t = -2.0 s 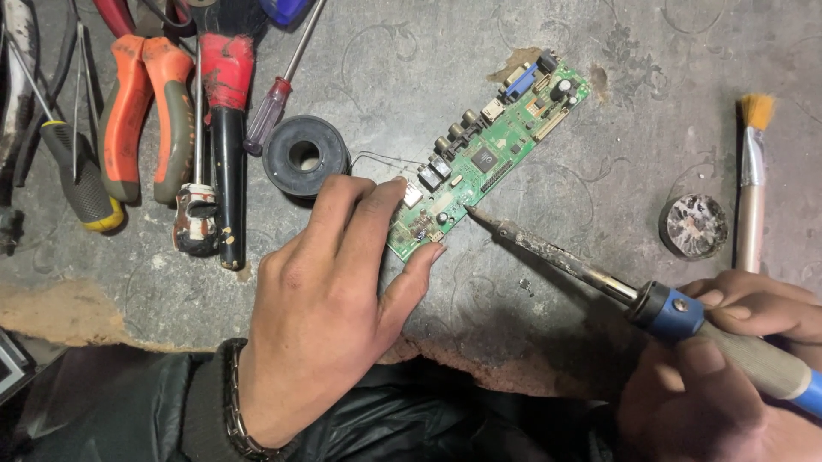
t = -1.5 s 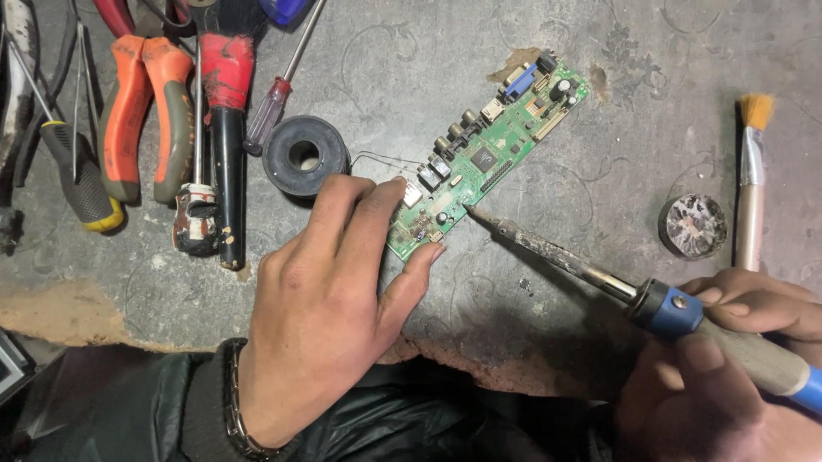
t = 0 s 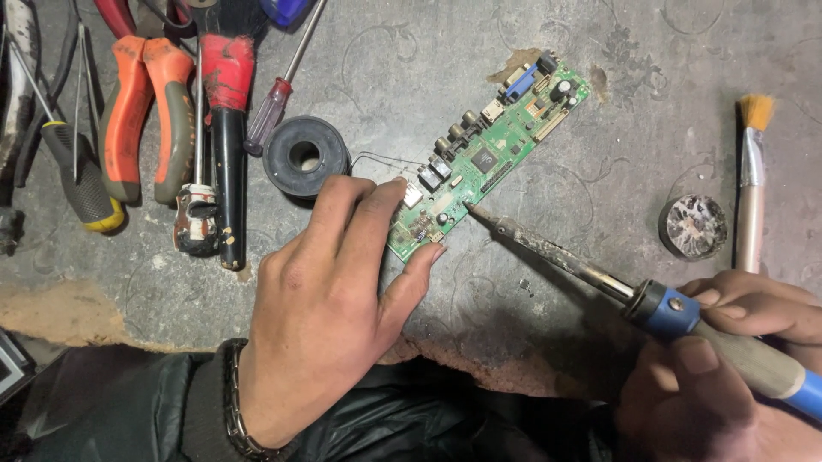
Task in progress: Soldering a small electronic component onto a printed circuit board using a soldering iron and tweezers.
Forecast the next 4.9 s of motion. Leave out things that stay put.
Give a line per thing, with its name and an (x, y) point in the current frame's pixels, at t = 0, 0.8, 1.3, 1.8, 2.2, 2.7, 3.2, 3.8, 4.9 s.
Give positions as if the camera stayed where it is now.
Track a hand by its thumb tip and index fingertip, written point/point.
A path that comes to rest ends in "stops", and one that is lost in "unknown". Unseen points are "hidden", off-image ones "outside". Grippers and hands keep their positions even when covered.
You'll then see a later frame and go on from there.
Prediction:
right hand: (691, 333)/(676, 360) (707, 324)/(674, 361) (711, 316)/(698, 357) (703, 336)/(672, 367) (702, 336)/(689, 358) (699, 343)/(726, 327) (705, 343)/(739, 324) stops

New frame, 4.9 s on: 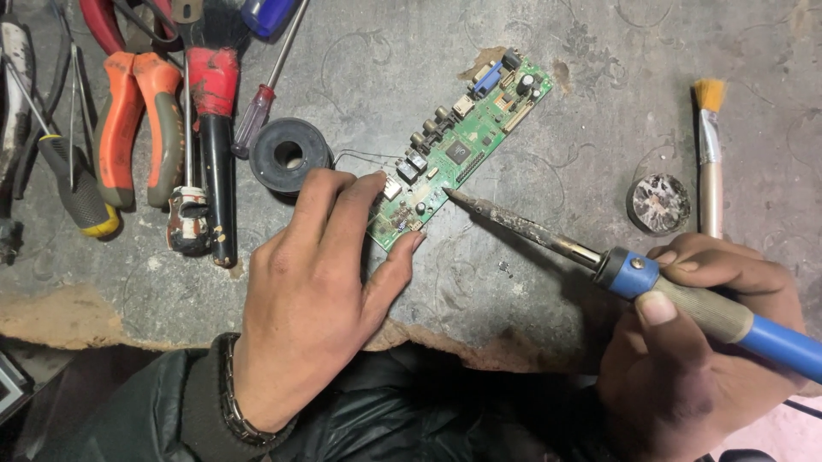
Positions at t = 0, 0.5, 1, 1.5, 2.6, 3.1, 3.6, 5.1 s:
blue-handled soldering iron: (627, 275) (627, 275) (632, 273) (624, 273) (638, 277) (632, 277) (630, 274) outside
right hand: (655, 304)/(692, 284) (654, 306)/(691, 285) (663, 306)/(693, 284) (651, 301)/(685, 282) (673, 303)/(698, 288) (666, 305)/(694, 286) (661, 305)/(690, 283) outside

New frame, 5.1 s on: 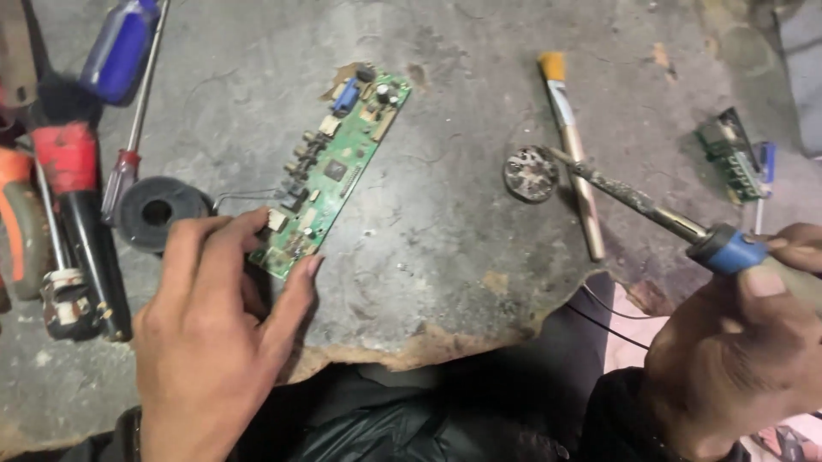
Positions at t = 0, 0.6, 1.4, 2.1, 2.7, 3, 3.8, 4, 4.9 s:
green circuit board: (335, 171) (339, 169) (346, 170) (345, 172) (335, 170) (332, 173) (316, 176) stops
blue-handled soldering iron: (727, 249) (684, 242) (600, 200) (654, 269) (570, 202) (521, 248) (500, 265) (509, 264) (517, 263)
left hand: (306, 264)/(263, 218) (308, 263)/(262, 214) (315, 264)/(268, 214) (315, 266)/(270, 217) (314, 263)/(267, 217) (310, 263)/(266, 221) (304, 260)/(244, 209) (291, 256)/(242, 210) (298, 255)/(248, 210)
right hand: (763, 284)/(756, 271) (706, 263)/(744, 251) (576, 222)/(612, 213) (674, 292)/(707, 289) (578, 227)/(609, 216) (547, 288)/(584, 267) (530, 273)/(521, 298) (536, 260)/(523, 288) (540, 267)/(561, 251)

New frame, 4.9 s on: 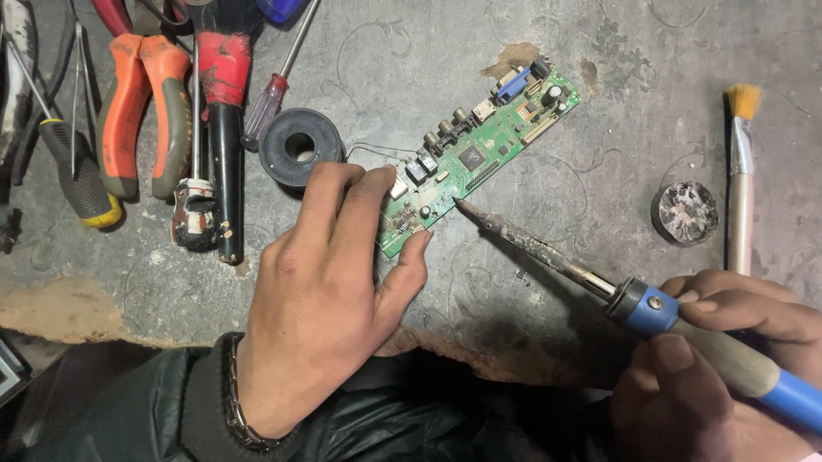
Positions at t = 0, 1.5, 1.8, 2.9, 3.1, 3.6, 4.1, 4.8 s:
right hand: (675, 322)/(704, 312) (677, 335)/(699, 319) (683, 332)/(677, 333) (667, 334)/(699, 324) (677, 343)/(695, 333) (663, 338)/(695, 330) stops

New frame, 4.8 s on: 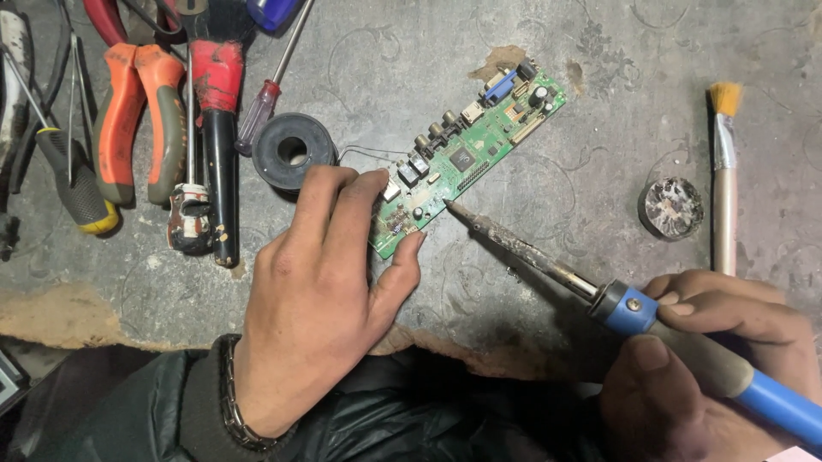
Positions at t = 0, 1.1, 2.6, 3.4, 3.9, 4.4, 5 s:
green circuit board: (464, 158) (451, 149) (448, 154) stops
blue-handled soldering iron: (624, 311) (670, 290) (596, 326) (593, 321) (593, 317) (595, 316) (601, 319)
right hand: (652, 326)/(685, 319) (663, 335)/(686, 327) (618, 348)/(645, 343) (613, 350)/(643, 335) (614, 349)/(644, 331) (616, 351)/(650, 328) (625, 356)/(657, 333)

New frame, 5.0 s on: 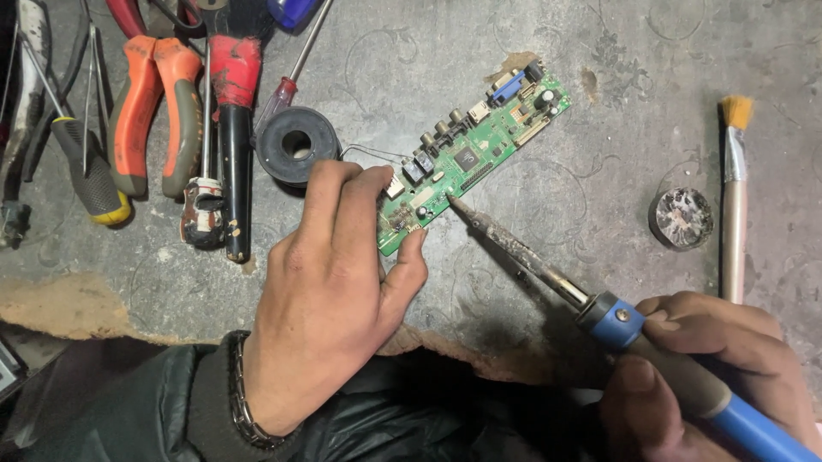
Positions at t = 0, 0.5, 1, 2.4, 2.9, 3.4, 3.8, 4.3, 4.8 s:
blue-handled soldering iron: (611, 322) (611, 324) (610, 324) (610, 326) (614, 330) (653, 293) (642, 283) (613, 332) (583, 345)
right hand: (635, 359)/(667, 337) (633, 360)/(663, 337) (636, 360)/(665, 339) (635, 357)/(664, 340) (651, 363)/(678, 345) (620, 357)/(648, 348) (641, 327)/(672, 327) (618, 361)/(671, 353) (582, 375)/(630, 379)

